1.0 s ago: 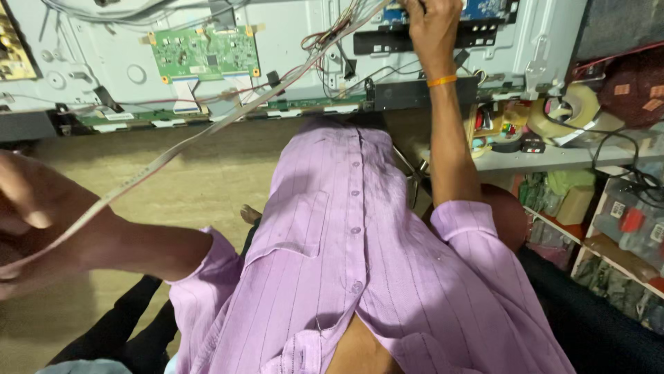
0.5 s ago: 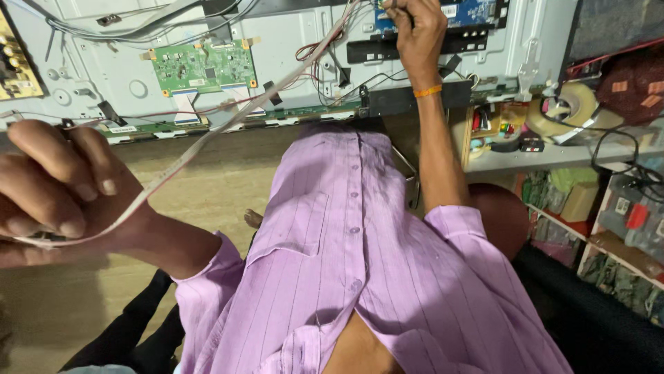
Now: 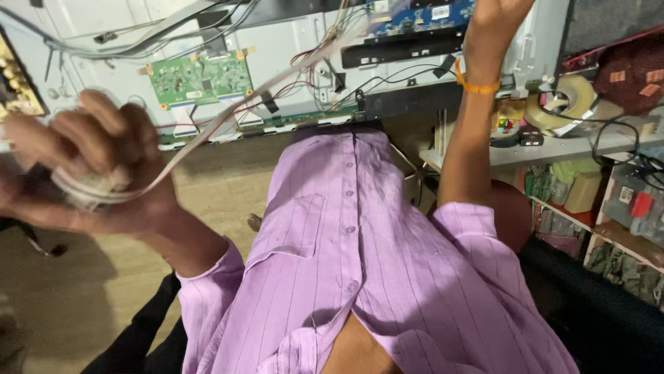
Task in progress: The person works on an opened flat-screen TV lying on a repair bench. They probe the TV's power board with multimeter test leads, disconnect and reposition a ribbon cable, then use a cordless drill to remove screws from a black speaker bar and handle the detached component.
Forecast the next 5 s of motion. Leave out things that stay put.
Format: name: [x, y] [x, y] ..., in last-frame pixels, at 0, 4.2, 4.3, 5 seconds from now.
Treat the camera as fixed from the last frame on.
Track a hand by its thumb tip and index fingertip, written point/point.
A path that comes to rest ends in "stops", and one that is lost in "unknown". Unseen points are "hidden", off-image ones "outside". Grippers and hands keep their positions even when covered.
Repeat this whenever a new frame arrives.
left hand: [11, 186]/[83, 164] [494, 99]/[486, 77] [536, 81]/[528, 53] [598, 175]/[615, 127]

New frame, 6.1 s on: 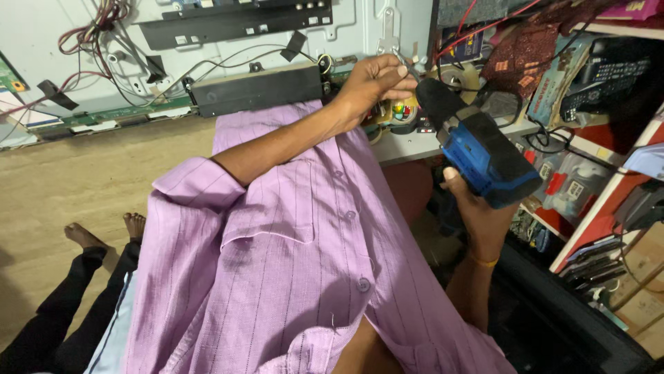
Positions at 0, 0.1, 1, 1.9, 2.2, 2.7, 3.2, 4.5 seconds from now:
blue and black cordless drill: [475, 145] [477, 148] [507, 96] [481, 107] [479, 107] [502, 67] [515, 60] [468, 149]
left hand: [402, 68]/[408, 73] [403, 68]/[409, 72] [396, 71]/[408, 75] [382, 32]/[396, 33] [385, 27]/[396, 38] [394, 45]/[406, 51] [374, 36]/[388, 42] [376, 61]/[382, 71]
right hand: [450, 173]/[479, 152] [450, 173]/[479, 152] [482, 140]/[502, 83] [456, 140]/[492, 119] [456, 140]/[481, 121] [481, 110]/[494, 76] [497, 111]/[513, 57] [444, 176]/[473, 155]

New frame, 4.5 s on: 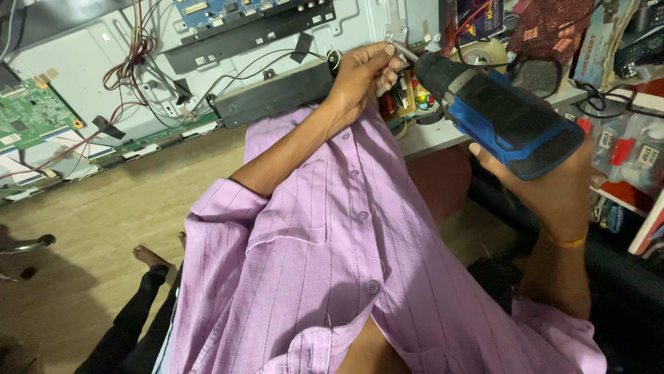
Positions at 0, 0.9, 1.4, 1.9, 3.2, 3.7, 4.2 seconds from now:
blue and black cordless drill: [498, 116] [500, 50] [477, 133] [420, 205] [514, 171] [502, 176] [495, 160]
left hand: [390, 47]/[397, 56] [388, 53]/[399, 57] [359, 20]/[376, 31] [350, 43]/[354, 46] unknown
right hand: [475, 150]/[505, 123] [493, 91]/[483, 31] [461, 169]/[495, 111] [391, 221]/[414, 202] [480, 183]/[496, 174] [476, 186]/[494, 175] [463, 176]/[488, 160]

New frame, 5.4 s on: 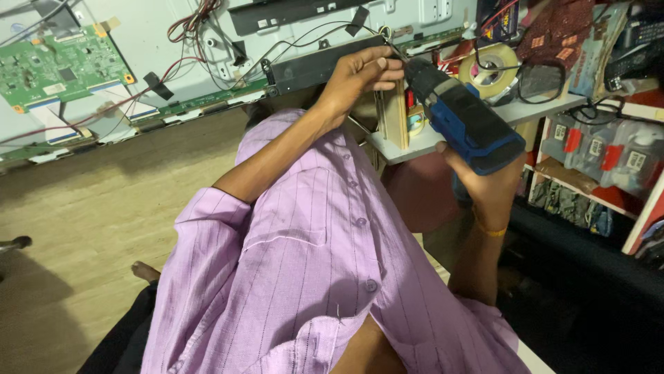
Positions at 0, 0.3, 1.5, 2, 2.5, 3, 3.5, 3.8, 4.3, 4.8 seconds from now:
blue and black cordless drill: [465, 119] [464, 118] [520, 112] [420, 115] [352, 111] [344, 117] [328, 103] [339, 66] [362, 119] [448, 172]
left hand: [383, 61]/[392, 49] [383, 60]/[392, 49] [355, 30]/[370, 32] [317, 78]/[329, 83] [284, 82]/[296, 70] [257, 78]/[254, 63] [255, 75]/[255, 64] [255, 74]/[254, 63] [239, 74]/[238, 62] [322, 64]/[336, 60]
right hand: [439, 148]/[457, 120] [441, 144]/[460, 121] [490, 153]/[524, 106] [406, 152]/[423, 121] [352, 151]/[360, 114] [340, 156]/[351, 119] [336, 133]/[326, 77] [350, 117]/[345, 65] [354, 162]/[351, 94] [421, 202]/[450, 154]

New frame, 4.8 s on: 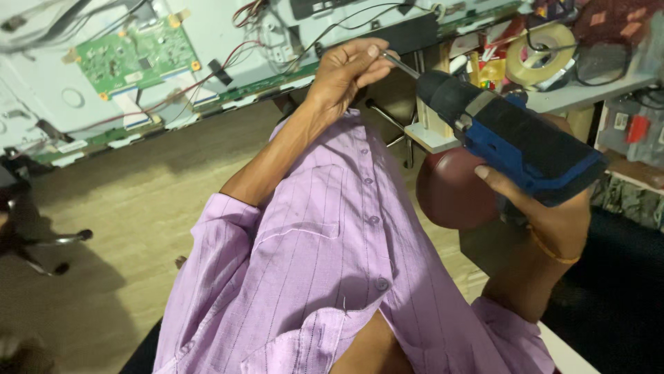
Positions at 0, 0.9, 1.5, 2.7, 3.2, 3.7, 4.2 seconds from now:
blue and black cordless drill: [508, 140] [523, 112] [508, 105] hidden [558, 109] [545, 117] [536, 109]
black speaker bar: [389, 39] [389, 39] [389, 39] [389, 39] [363, 49] [384, 39] [382, 42]
left hand: [370, 46]/[383, 43] [403, 44]/[414, 50] [404, 45]/[414, 52] [393, 51]/[405, 60] [436, 38]/[415, 17] [387, 62]/[375, 27] [386, 65]/[378, 28]
right hand: [478, 173]/[510, 122] [506, 132]/[527, 110] [498, 128]/[521, 105] unknown

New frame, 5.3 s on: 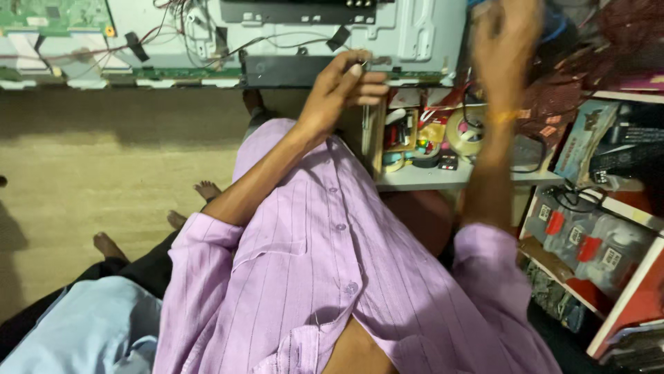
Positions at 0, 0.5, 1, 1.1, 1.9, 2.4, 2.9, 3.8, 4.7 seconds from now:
black speaker bar: [299, 71] [299, 71] [299, 71] [299, 71] [301, 73] [287, 70] [283, 64] [274, 64] [281, 65]
left hand: [358, 65]/[370, 55] [417, 64]/[423, 52] [274, 97]/[256, 77] [255, 91]/[223, 60] [262, 103]/[244, 52] [248, 97]/[237, 48] [241, 67]/[233, 50] [249, 91]/[243, 44] [257, 96]/[252, 52]
right hand: [484, 9]/[489, 1] [478, 15]/[478, 12] outside [418, 24]/[423, 14] [357, 75]/[378, 57] [258, 103]/[284, 63] [248, 71]/[253, 52] [253, 101]/[264, 49] [252, 98]/[257, 56]

